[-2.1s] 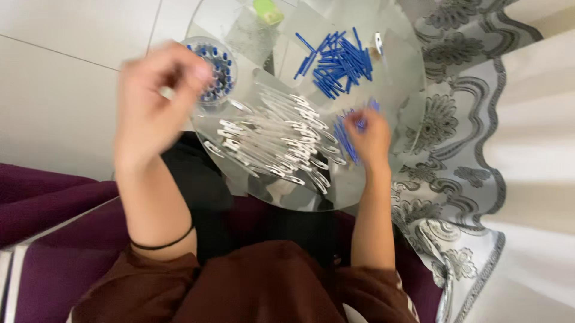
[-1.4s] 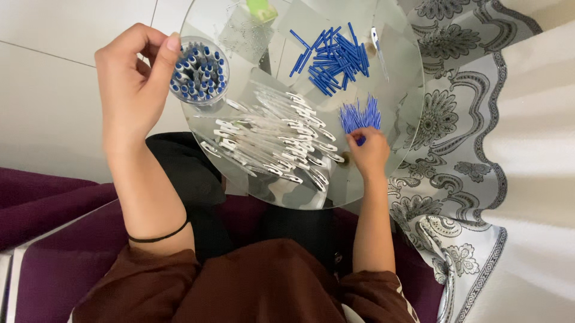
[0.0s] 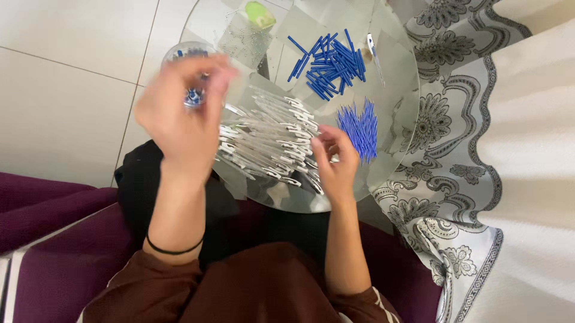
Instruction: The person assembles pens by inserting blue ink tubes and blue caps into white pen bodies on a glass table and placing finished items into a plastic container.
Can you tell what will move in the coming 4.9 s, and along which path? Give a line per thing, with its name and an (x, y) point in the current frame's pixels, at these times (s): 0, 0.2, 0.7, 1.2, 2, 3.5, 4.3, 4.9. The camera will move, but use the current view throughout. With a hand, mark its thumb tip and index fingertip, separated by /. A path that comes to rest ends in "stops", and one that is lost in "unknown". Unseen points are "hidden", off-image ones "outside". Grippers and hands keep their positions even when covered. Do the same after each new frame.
white and clear pen body: hidden (309, 145) (339, 134) (328, 142) (292, 111) (301, 130) hidden hidden
left hand: (225, 66)/(223, 63) (317, 126)/(314, 122) (331, 140)/(339, 127) (324, 139)/(324, 146) (292, 119)/(286, 118) (312, 138)/(309, 135) (308, 110)/(300, 119) (263, 94)/(263, 98)
right hand: (315, 139)/(318, 130) (315, 156)/(328, 123) (377, 139)/(363, 126) (358, 142)/(346, 155) (329, 84)/(331, 79) (340, 141)/(333, 139) (323, 110)/(321, 102) (284, 33)/(278, 33)

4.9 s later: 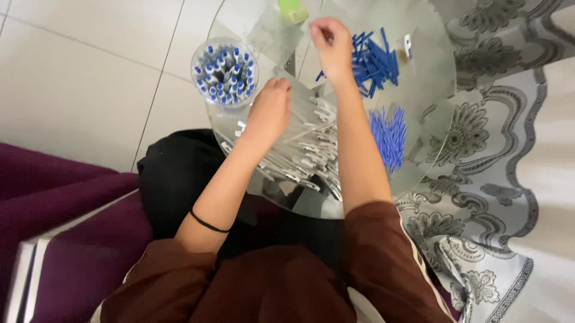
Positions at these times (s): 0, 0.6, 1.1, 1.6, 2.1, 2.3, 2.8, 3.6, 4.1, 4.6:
white and clear pen body: hidden (315, 70) (321, 74) (314, 124) hidden hidden hidden hidden hidden hidden
white and clear pen body: hidden hidden hidden hidden hidden hidden hidden (309, 49) (358, 110) (337, 123)
left hand: (288, 92)/(287, 95) (311, 95)/(302, 83) (310, 76)/(307, 70) (303, 129)/(300, 124) (306, 140)/(301, 130) (305, 137)/(301, 129) (309, 132)/(303, 126) (322, 118)/(318, 112) (358, 113)/(357, 101) (332, 126)/(327, 127)
right hand: (316, 28)/(309, 27) (380, 158)/(384, 153) (370, 163)/(374, 161) (373, 145)/(378, 146) (324, 66)/(319, 27) (327, 60)/(323, 42) (299, 60)/(299, 53) (361, 43)/(354, 38) (384, 116)/(380, 114) (425, 130)/(422, 126)

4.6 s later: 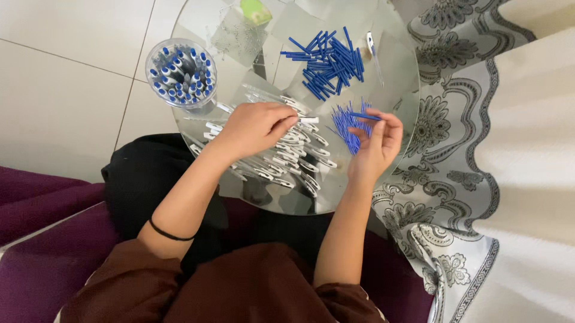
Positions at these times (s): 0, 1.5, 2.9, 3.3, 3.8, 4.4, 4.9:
white and clear pen body: (300, 118) (296, 111) (304, 131) (289, 120) hidden hidden hidden
left hand: (295, 122)/(292, 124) (285, 102)/(293, 105) (295, 117)/(296, 129) (282, 120)/(280, 122) (284, 129)/(278, 121) (281, 128)/(275, 128) (287, 119)/(282, 115)
right hand: (385, 121)/(382, 118) (343, 122)/(331, 123) (323, 128)/(310, 121) (314, 81)/(322, 71) (264, 30)/(259, 43) (207, 69)/(198, 60) (202, 57)/(210, 64)

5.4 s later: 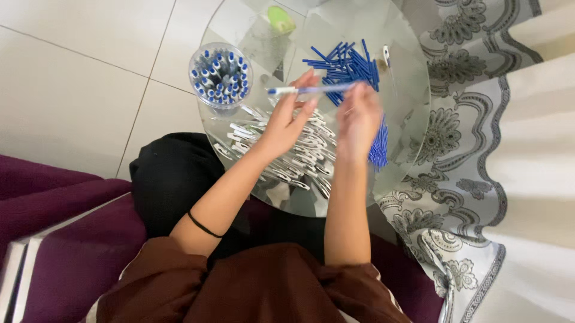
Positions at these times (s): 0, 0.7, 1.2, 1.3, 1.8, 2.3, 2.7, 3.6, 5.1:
white and clear pen body: (310, 89) (336, 131) (323, 129) (323, 125) (310, 117) (323, 121) (330, 131) hidden hidden
dark blue plastic tube: hidden hidden (359, 129) (375, 128) (356, 88) hidden hidden hidden hidden
left hand: (316, 101)/(314, 71) (331, 135)/(329, 128) (318, 135)/(323, 136) (316, 132)/(321, 136) (306, 123)/(306, 124) (316, 116)/(318, 114) (325, 119)/(326, 126) (311, 140)/(311, 128) (309, 121)/(308, 121)
right hand: (362, 84)/(356, 89) (369, 127)/(359, 146) (382, 128)/(375, 131) (395, 130)/(385, 130) (352, 82)/(355, 80) (350, 115)/(327, 116) (341, 134)/(333, 131) (353, 145)/(348, 144) (288, 56)/(293, 59)

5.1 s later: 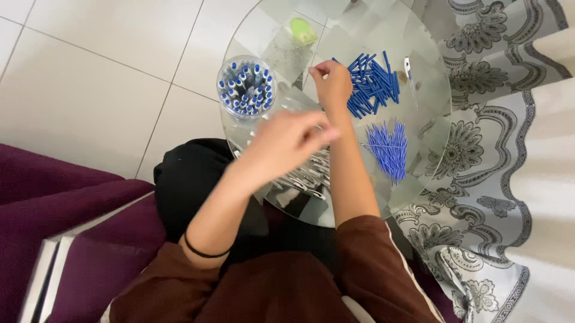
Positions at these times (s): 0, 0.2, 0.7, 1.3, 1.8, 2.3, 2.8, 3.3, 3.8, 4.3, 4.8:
white and clear pen body: hidden hidden hidden (367, 146) (342, 151) (332, 139) (357, 161) hidden hidden hidden hidden
dark blue plastic tube: hidden hidden hidden hidden hidden (390, 158) (362, 141) (380, 159) hidden hidden hidden
left hand: (334, 135)/(332, 135) (272, 71)/(260, 68) (262, 77)/(259, 85) (357, 151)/(383, 131) (349, 156)/(327, 160) (337, 146)/(337, 141) (352, 158)/(348, 165) (319, 151)/(327, 151) (351, 162)/(350, 159) (330, 128)/(333, 127) (330, 119)/(329, 118)
right hand: (310, 67)/(315, 70) (323, 60)/(318, 68) (324, 93)/(316, 100) (383, 144)/(363, 152) (365, 151)/(356, 159) (405, 159)/(393, 167) (370, 153)/(357, 151) (391, 158)/(379, 158) (384, 150)/(372, 150) (374, 100)/(379, 102) (384, 145)/(381, 148)

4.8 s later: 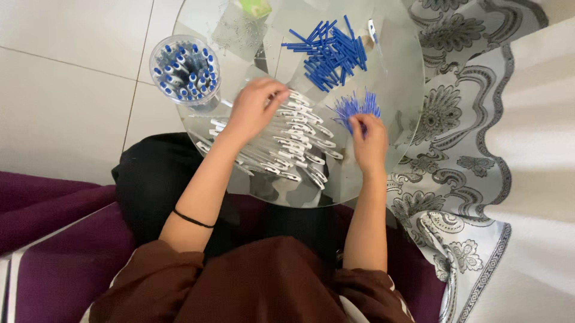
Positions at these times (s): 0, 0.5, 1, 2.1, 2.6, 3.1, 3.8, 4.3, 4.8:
white and clear pen body: hidden hidden hidden (304, 136) (315, 144) (305, 153) (283, 123) (285, 128) (294, 134)
left hand: (289, 96)/(289, 95) (269, 51)/(267, 38) (179, 51)/(182, 50) (276, 121)/(283, 110) (304, 145)/(301, 143) (300, 151)/(283, 163) (277, 126)/(270, 129) (280, 130)/(275, 123) (285, 122)/(288, 132)
right hand: (351, 116)/(350, 120) (358, 121)/(364, 120) (362, 150)/(361, 146) (342, 145)/(322, 154) (353, 150)/(334, 160) (336, 152)/(332, 165) (354, 114)/(357, 112) (337, 90)/(327, 92) (314, 131)/(305, 128)

